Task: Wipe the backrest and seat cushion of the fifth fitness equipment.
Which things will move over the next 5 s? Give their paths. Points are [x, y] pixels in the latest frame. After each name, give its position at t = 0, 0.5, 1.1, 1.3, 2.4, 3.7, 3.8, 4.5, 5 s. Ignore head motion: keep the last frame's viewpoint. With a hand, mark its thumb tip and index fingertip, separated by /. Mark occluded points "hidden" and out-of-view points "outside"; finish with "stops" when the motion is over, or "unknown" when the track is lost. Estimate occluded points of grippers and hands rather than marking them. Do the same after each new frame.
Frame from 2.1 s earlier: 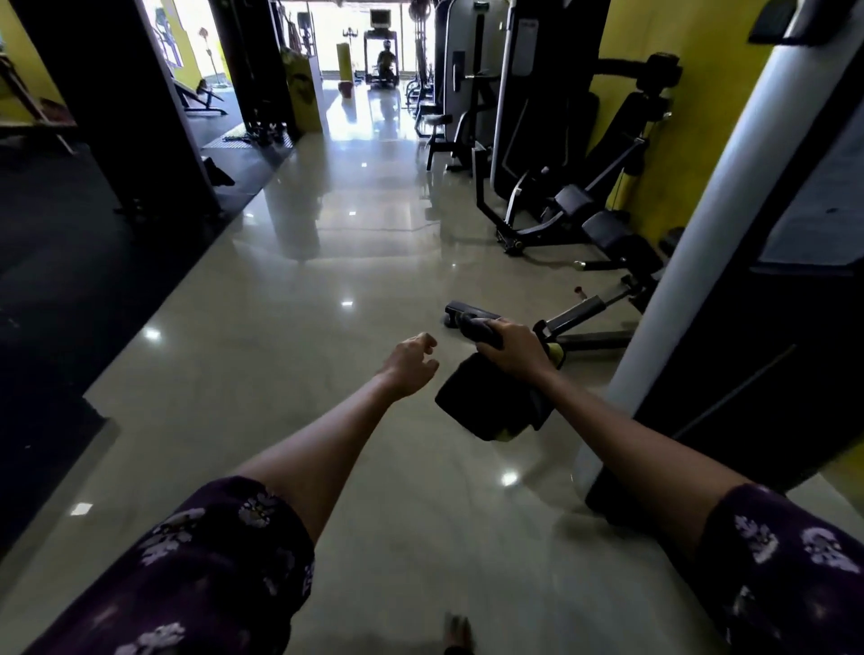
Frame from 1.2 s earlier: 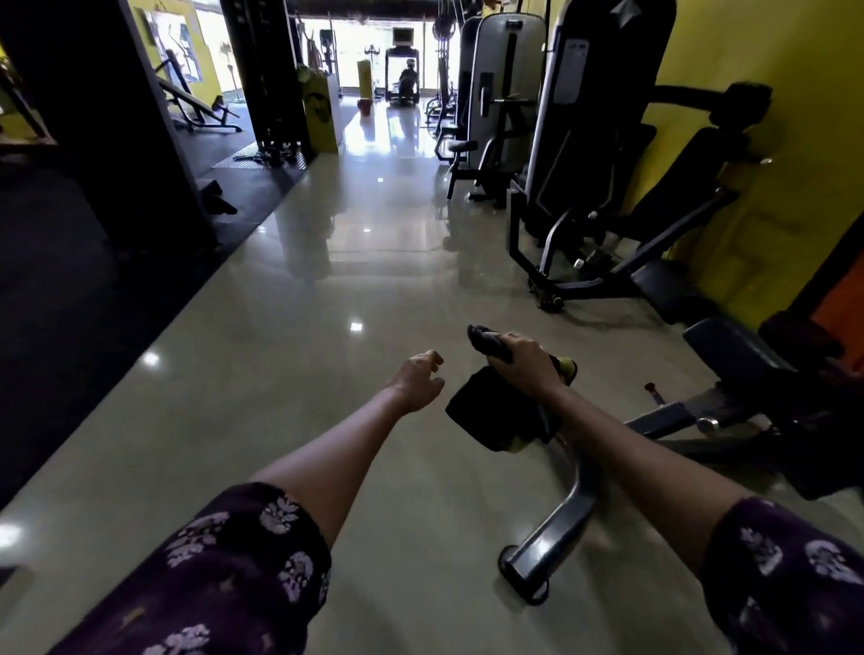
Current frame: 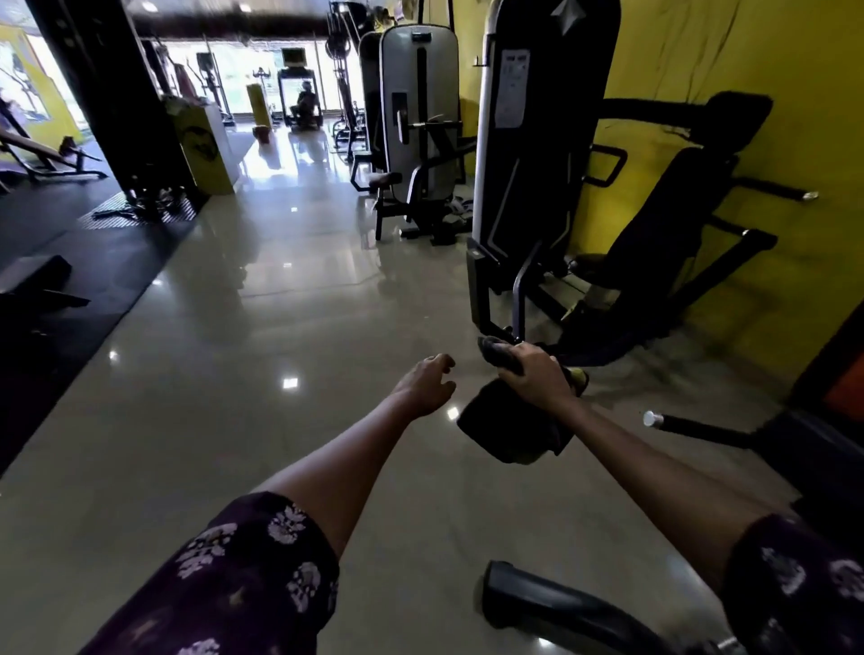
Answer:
dark grey and yellow cloth: [514, 412] [510, 332] [570, 289] [601, 283] [764, 382] [770, 419] [765, 446] [808, 490] [828, 483]
left hand: [449, 380]/[449, 362] [465, 302]/[470, 295] [536, 262]/[540, 259] [572, 256]/[579, 254] [776, 341]/[799, 348] outside outside outside outside
right hand: [499, 366]/[498, 343] [499, 300]/[506, 287] [564, 262]/[576, 257] [601, 258]/[614, 253] [800, 362]/[837, 371] [836, 435]/[852, 481] [859, 481]/outside outside outside

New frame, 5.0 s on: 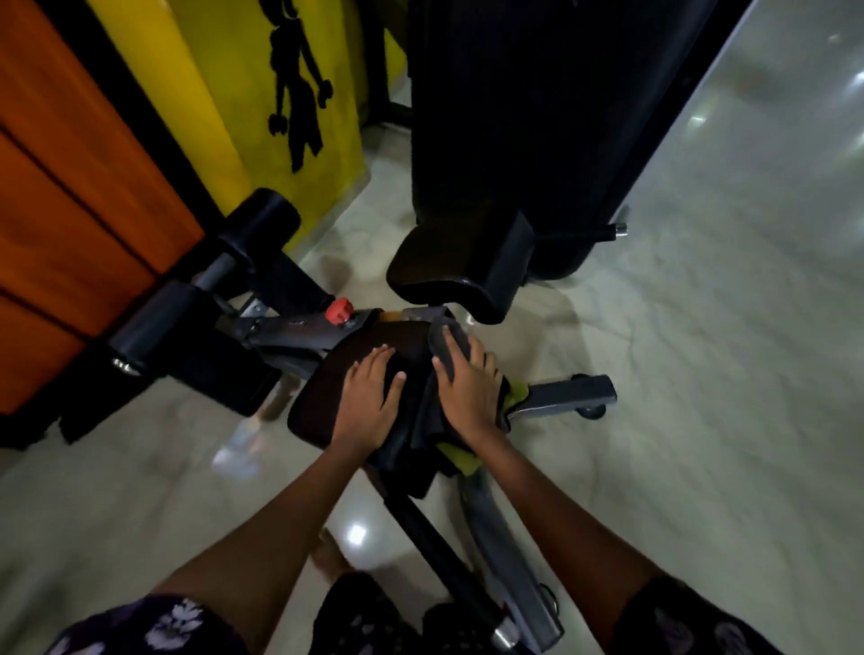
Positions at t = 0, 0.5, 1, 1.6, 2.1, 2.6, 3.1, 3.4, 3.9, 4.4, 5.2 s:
dark grey and yellow cloth: [459, 412] [464, 383] [457, 392] [458, 386] [452, 368] [444, 354] [402, 342] [388, 341] [371, 347] [367, 348] [414, 340]
left hand: [399, 371]/[390, 350] [362, 391]/[346, 382] [364, 395]/[353, 384] [360, 401]/[360, 387] [360, 401]/[353, 387] [356, 403]/[347, 391] [357, 414]/[348, 398] [361, 417]/[357, 403] stops
right hand: [435, 360]/[447, 332] [421, 361]/[416, 330] [424, 380]/[410, 350] [422, 362]/[410, 338] [405, 353]/[396, 330] [381, 345]/[373, 334] [349, 347]/[339, 339] [346, 371]/[325, 364] [337, 381]/[313, 371] [331, 385]/[312, 375] [360, 369]/[351, 352]

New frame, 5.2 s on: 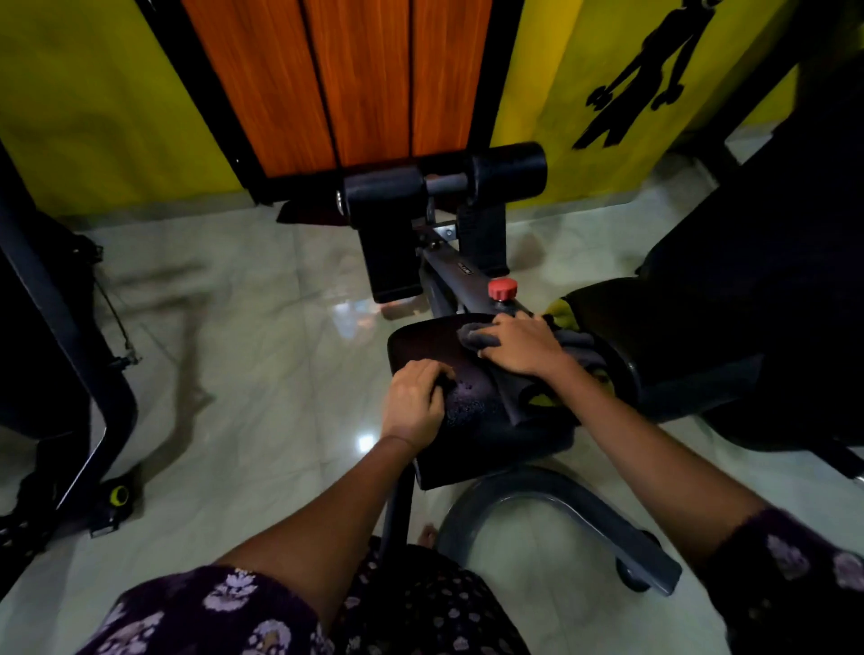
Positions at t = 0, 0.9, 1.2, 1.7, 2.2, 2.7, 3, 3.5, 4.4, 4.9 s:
dark grey and yellow cloth: [540, 370] [553, 416] [557, 416] [532, 438] [466, 458] [485, 468] [451, 475] [418, 435] [404, 406] [414, 447]
left hand: [439, 387]/[447, 379] [437, 377]/[429, 361] [437, 376]/[432, 363] [445, 380]/[443, 357] [441, 379]/[446, 360] [517, 395]/[560, 388] [529, 413]/[566, 423] [551, 408]/[558, 429] [527, 399]/[558, 423] [516, 393]/[556, 414]
right hand: [477, 350]/[482, 331] [518, 376]/[514, 350] [530, 395]/[529, 366] [517, 391]/[535, 369] [492, 401]/[519, 389] [565, 437]/[580, 453] [522, 444]/[550, 457] [502, 431]/[530, 457] [455, 390]/[486, 421] [478, 481]/[474, 498]

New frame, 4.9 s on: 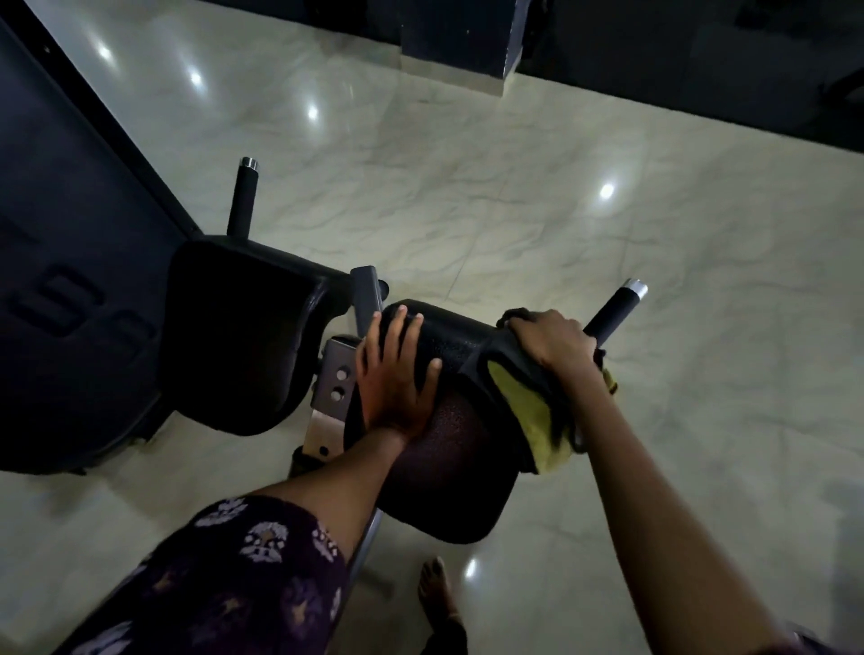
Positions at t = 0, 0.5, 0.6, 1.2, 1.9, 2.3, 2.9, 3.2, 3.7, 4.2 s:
dark grey and yellow cloth: [537, 394] [536, 444] [528, 424] [479, 542] [517, 438] [542, 391] [520, 366] [540, 373] [537, 366] [443, 314]
left hand: [433, 350]/[413, 316] [434, 352]/[414, 315] [435, 351]/[415, 313] [435, 352]/[415, 313] [435, 353]/[416, 316] [435, 350]/[415, 316] [431, 349]/[413, 317] [431, 346]/[394, 317] [420, 391]/[371, 392] [367, 367]/[330, 371]
right hand: [513, 321]/[513, 326] [538, 403]/[563, 371] [554, 357]/[560, 336] [523, 475]/[518, 466] [544, 366]/[552, 350] [478, 318]/[487, 313] [452, 317]/[449, 307] [481, 339]/[463, 321] [464, 359]/[428, 334] [366, 289]/[342, 268]

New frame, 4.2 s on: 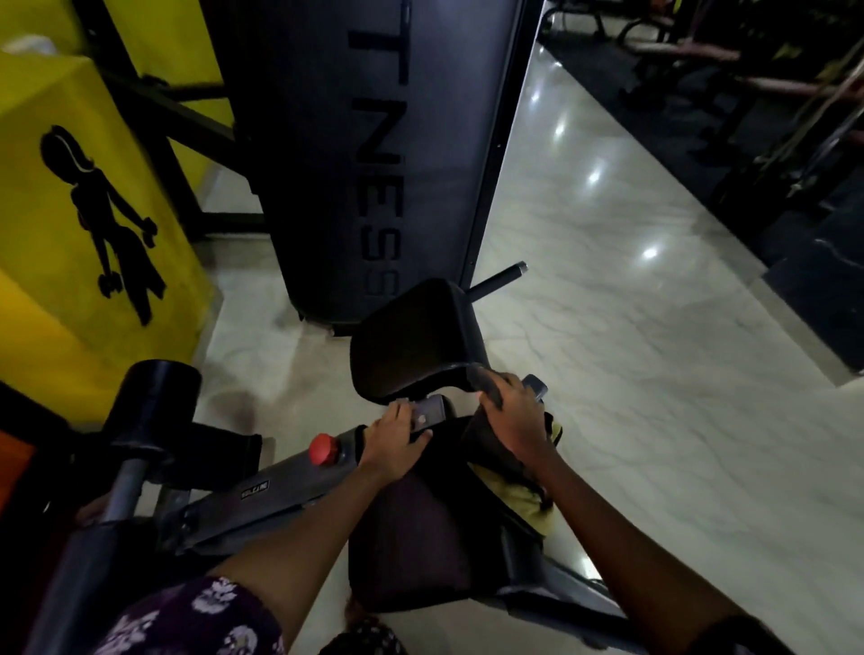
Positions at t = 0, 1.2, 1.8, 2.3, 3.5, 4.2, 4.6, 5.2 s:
dark grey and yellow cloth: [506, 459] [489, 370] [487, 373] [477, 332] [472, 333] [466, 313] [447, 307] [432, 301]
left hand: [432, 430]/[417, 409] [450, 324]/[429, 322] [446, 330]/[430, 323] [439, 333]/[430, 322] [409, 343]/[395, 335] [387, 348]/[362, 343] [381, 351]/[363, 345] [375, 359]/[363, 359]
right hand: [481, 392]/[485, 368] [468, 329]/[464, 314] [476, 340]/[473, 325] [452, 308]/[445, 290] [433, 316]/[425, 304] [419, 326]/[410, 305] [397, 327]/[383, 308] [375, 318]/[369, 302]

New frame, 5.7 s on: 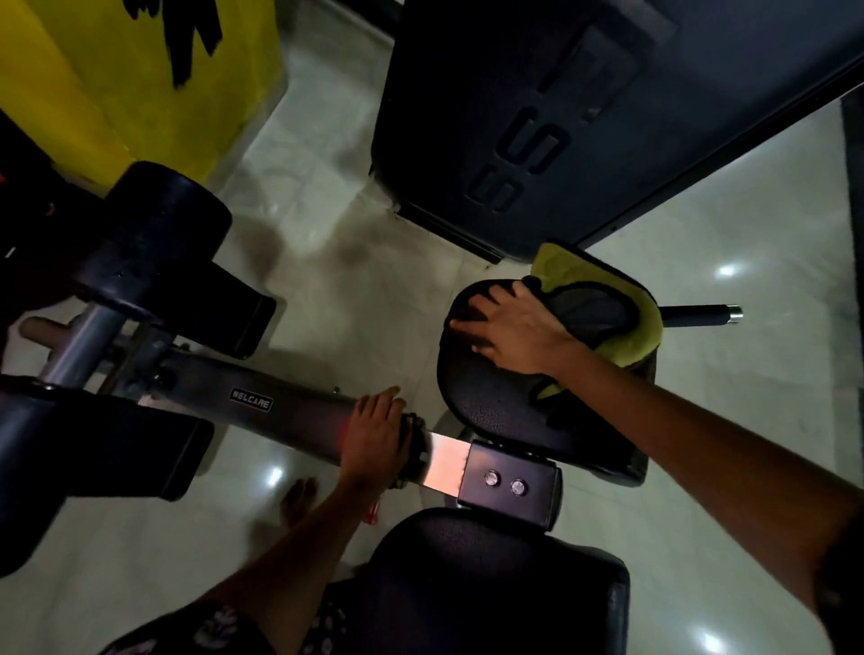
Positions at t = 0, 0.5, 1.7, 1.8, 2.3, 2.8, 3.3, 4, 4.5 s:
dark grey and yellow cloth: [581, 324] [596, 353] [610, 387] [622, 395] [635, 382] [653, 394] [602, 378] [600, 343] [657, 364]
left hand: [406, 426]/[397, 415] [395, 416]/[395, 403] [382, 434]/[370, 416] [382, 429]/[371, 414] [403, 448]/[356, 426] [469, 530]/[420, 500] [489, 546]/[425, 500] [488, 546]/[426, 500] [464, 528]/[423, 498]
right hand: [473, 333]/[454, 304] [504, 407]/[477, 379] [521, 437]/[487, 409] [527, 415]/[502, 381] [542, 377]/[530, 344] [569, 400]/[555, 369] [498, 423]/[464, 403] [495, 374]/[488, 332] [640, 354]/[649, 317]

